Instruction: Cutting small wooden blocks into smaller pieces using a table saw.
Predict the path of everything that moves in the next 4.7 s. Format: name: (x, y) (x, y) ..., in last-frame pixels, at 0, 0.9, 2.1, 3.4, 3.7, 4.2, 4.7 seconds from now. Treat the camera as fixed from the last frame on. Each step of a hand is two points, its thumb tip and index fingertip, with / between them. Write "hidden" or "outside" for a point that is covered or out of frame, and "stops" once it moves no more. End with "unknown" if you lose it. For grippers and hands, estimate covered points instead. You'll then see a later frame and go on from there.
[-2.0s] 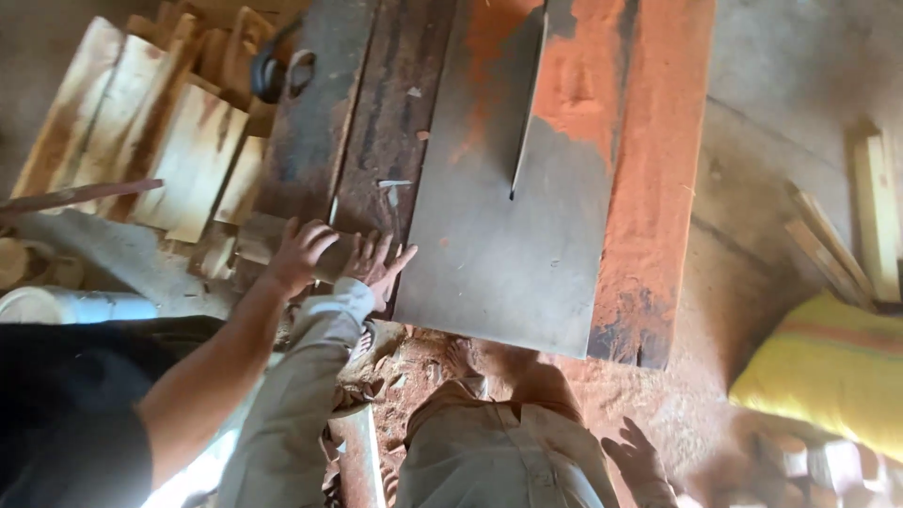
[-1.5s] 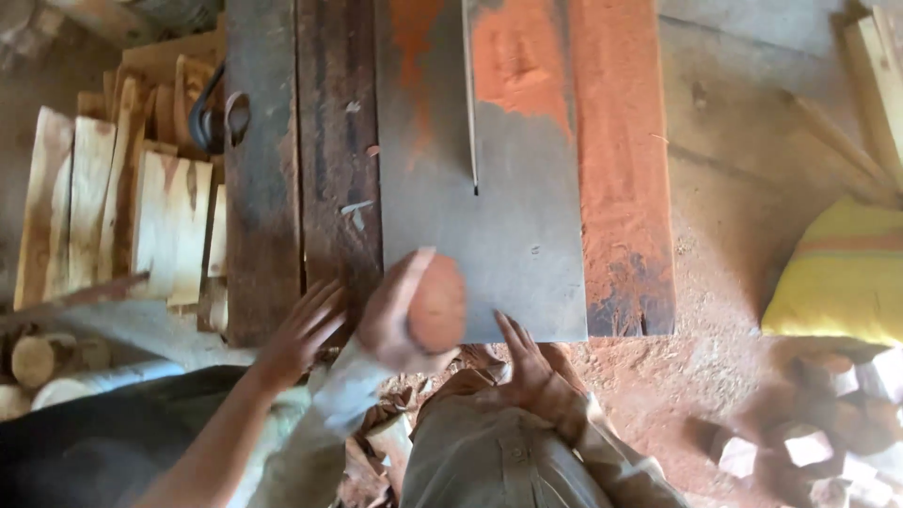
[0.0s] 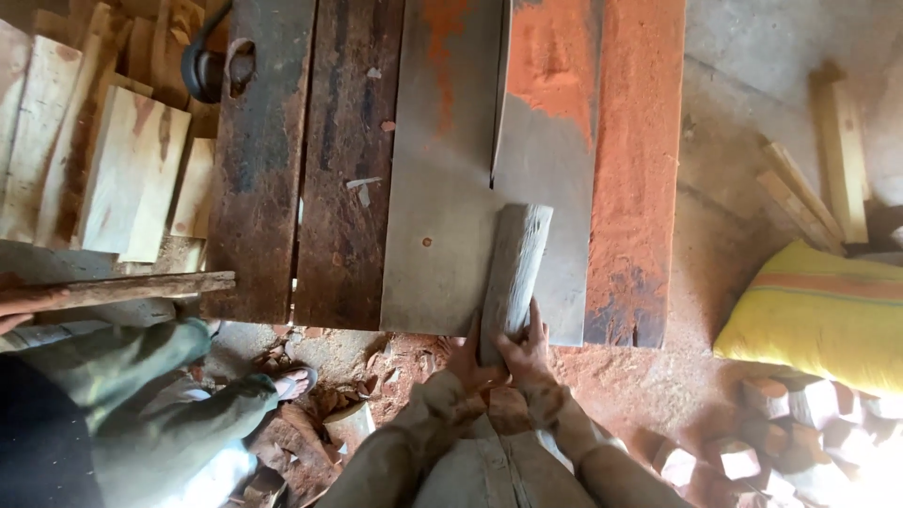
grey log with reddish core: (514, 279) (515, 263) (514, 234) (514, 214) (513, 210) (513, 205) (514, 196)
left hand: (504, 372)/(477, 307) (522, 374)/(483, 323) (523, 345)/(485, 294) (523, 326)/(486, 280) (524, 321)/(485, 276) (527, 314)/(485, 271) (529, 305)/(487, 265)
right hand: (496, 336)/(532, 296) (492, 332)/(538, 283) (494, 296)/(537, 250) (495, 278)/(538, 234) (494, 273)/(539, 228) (494, 268)/(539, 224) (494, 260)/(539, 215)

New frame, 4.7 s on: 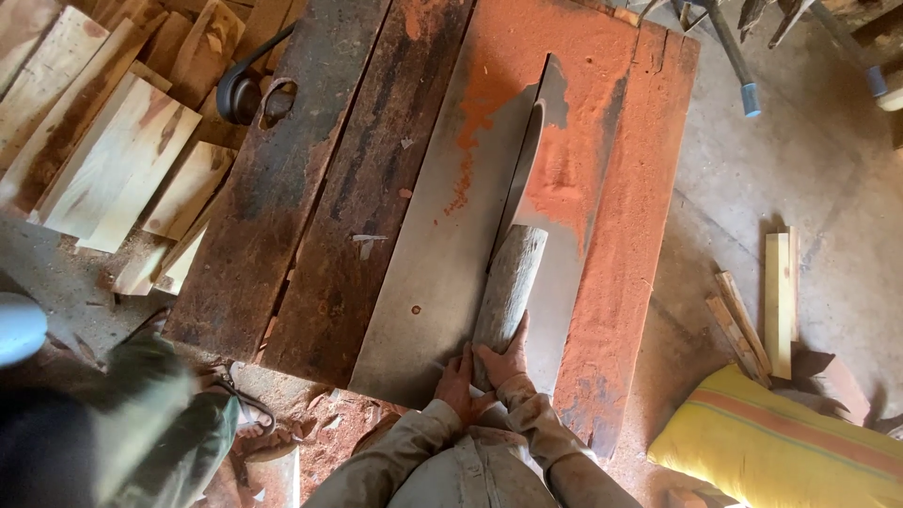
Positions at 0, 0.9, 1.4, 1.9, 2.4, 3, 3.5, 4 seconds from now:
grey log with reddish core: (511, 289) (513, 283) (513, 278) (514, 279) (514, 279) (519, 273) (520, 267) (522, 259)
left hand: (502, 394)/(467, 342) (503, 384)/(469, 334) (503, 374)/(470, 328) (506, 371)/(470, 327) (506, 371)/(471, 326) (510, 364)/(475, 319) (512, 358)/(477, 314) (513, 347)/(480, 309)
right hand: (479, 344)/(528, 310) (481, 332)/(530, 299) (480, 324)/(533, 290) (500, 325)/(528, 302) (502, 321)/(532, 298) (507, 315)/(535, 290) (512, 305)/(541, 282) (512, 297)/(540, 275)

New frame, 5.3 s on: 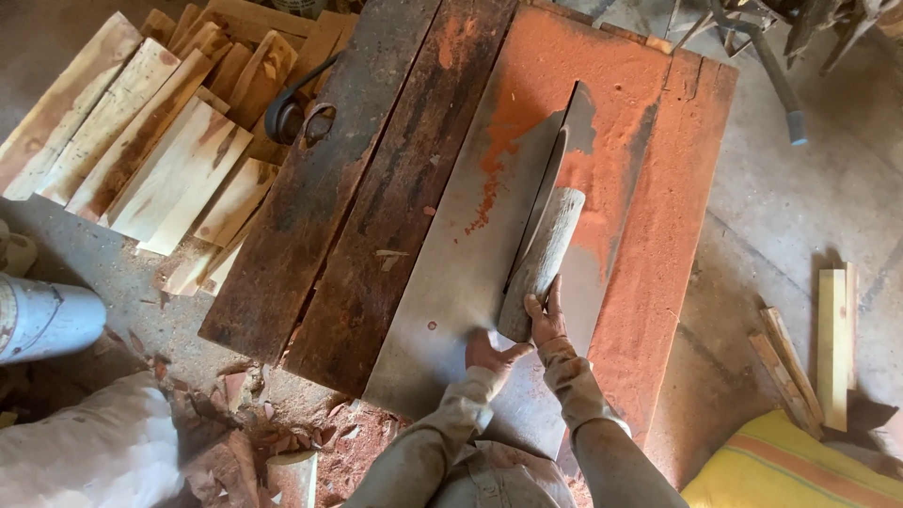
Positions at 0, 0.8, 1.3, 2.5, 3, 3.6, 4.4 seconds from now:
grey log with reddish core: (543, 260) (545, 252) (549, 242) (572, 215) (581, 333) (544, 442) outside
left hand: (522, 342)/(490, 332) (540, 328)/(536, 340) (540, 319)/(537, 331) (555, 380)/(545, 367) (515, 424)/(510, 412) outside/(528, 494) outside
right hand: (530, 294)/(561, 274) (534, 286)/(564, 265) (537, 275)/(566, 255) (583, 244)/(578, 231) (590, 375)/(594, 351) outside/(538, 473) outside

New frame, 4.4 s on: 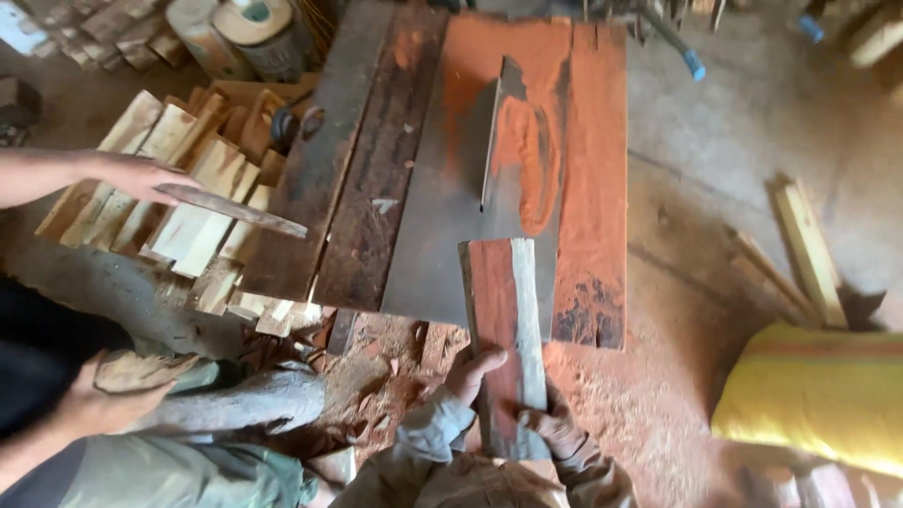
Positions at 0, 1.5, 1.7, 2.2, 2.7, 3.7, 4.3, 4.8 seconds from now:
grey log with reddish core: (506, 343) (449, 281) (444, 278) (444, 278) (466, 247) (466, 230) stops
left hand: (503, 357)/(498, 364) (430, 294)/(433, 246) (458, 275)/(452, 276) (452, 318)/(445, 314) (429, 256)/(415, 215) (441, 250)/(446, 203) (439, 239)/(450, 199) (440, 234)/(451, 196)
right hand: (520, 415)/(513, 363) (505, 312)/(516, 301) (496, 319)/(506, 310) (507, 321)/(524, 306) (520, 258)/(534, 251) (508, 254)/(532, 201) (505, 253)/(520, 198) (506, 249)/(511, 196)

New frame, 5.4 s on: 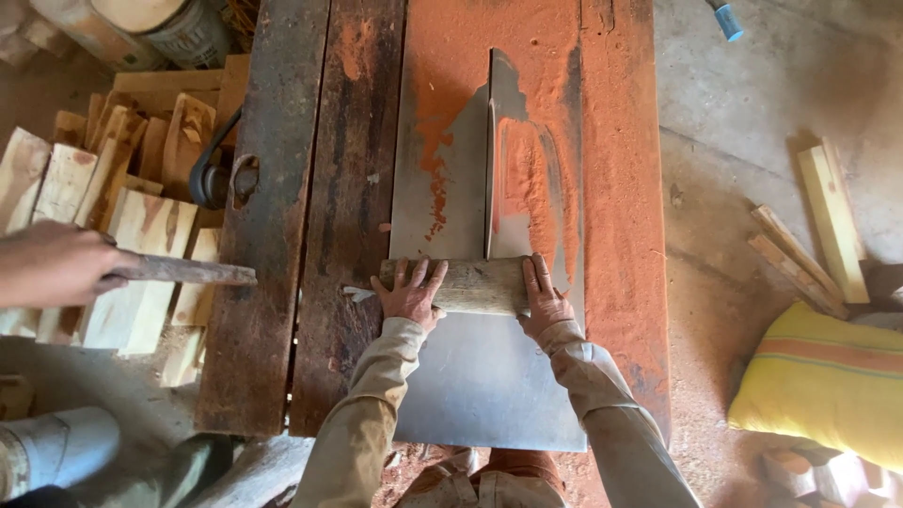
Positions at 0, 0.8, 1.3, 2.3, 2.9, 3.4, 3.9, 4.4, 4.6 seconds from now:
grey log with reddish core: (463, 285) (460, 263) (461, 246) (555, 383) (542, 378) (534, 362) (535, 352) (534, 325) (529, 302)
longer grey log piece: hidden hidden hidden (315, 352) (296, 341) hidden hidden hidden hidden
left hand: (437, 313)/(445, 265) (436, 291)/(445, 243) (437, 275)/(445, 226) (359, 391)/(310, 381) (232, 369)/(306, 343) (532, 435)/(526, 418) (529, 417)/(524, 411) (531, 354)/(547, 367) (528, 334)/(543, 340)
right hand: (523, 323)/(526, 260) (522, 299)/(525, 234) (523, 284)/(525, 218) (556, 428)/(576, 356) (508, 424)/(586, 374) (535, 407)/(564, 335) (558, 423)/(609, 349) (532, 363)/(570, 302) (526, 344)/(564, 280)

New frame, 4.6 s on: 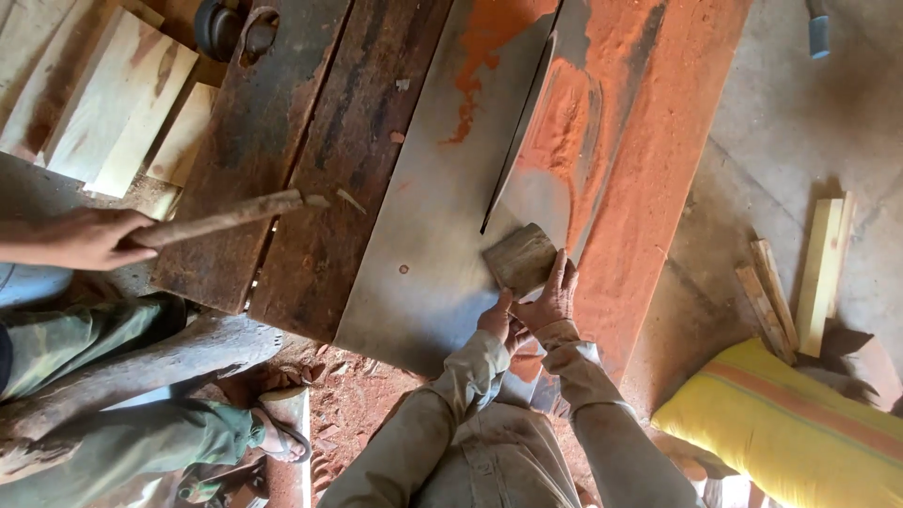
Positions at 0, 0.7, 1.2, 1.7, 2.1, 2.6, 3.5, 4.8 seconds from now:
grey log with reddish core: (521, 258) (517, 233) (517, 227) (518, 220) (519, 216) (525, 210) (522, 281) (513, 235)
left hand: (508, 290)/(520, 300) (502, 266)/(524, 278) (501, 261)/(524, 272) (503, 253)/(526, 264) (505, 247)/(525, 260) (507, 238)/(524, 252) (520, 305)/(512, 318) (506, 262)/(516, 269)
right hand: (504, 297)/(564, 247) (501, 273)/(560, 219) (503, 267)/(559, 213) (502, 262)/(560, 208) (504, 258)/(562, 204) (506, 248)/(566, 197) (515, 319)/(550, 258) (503, 271)/(542, 210)

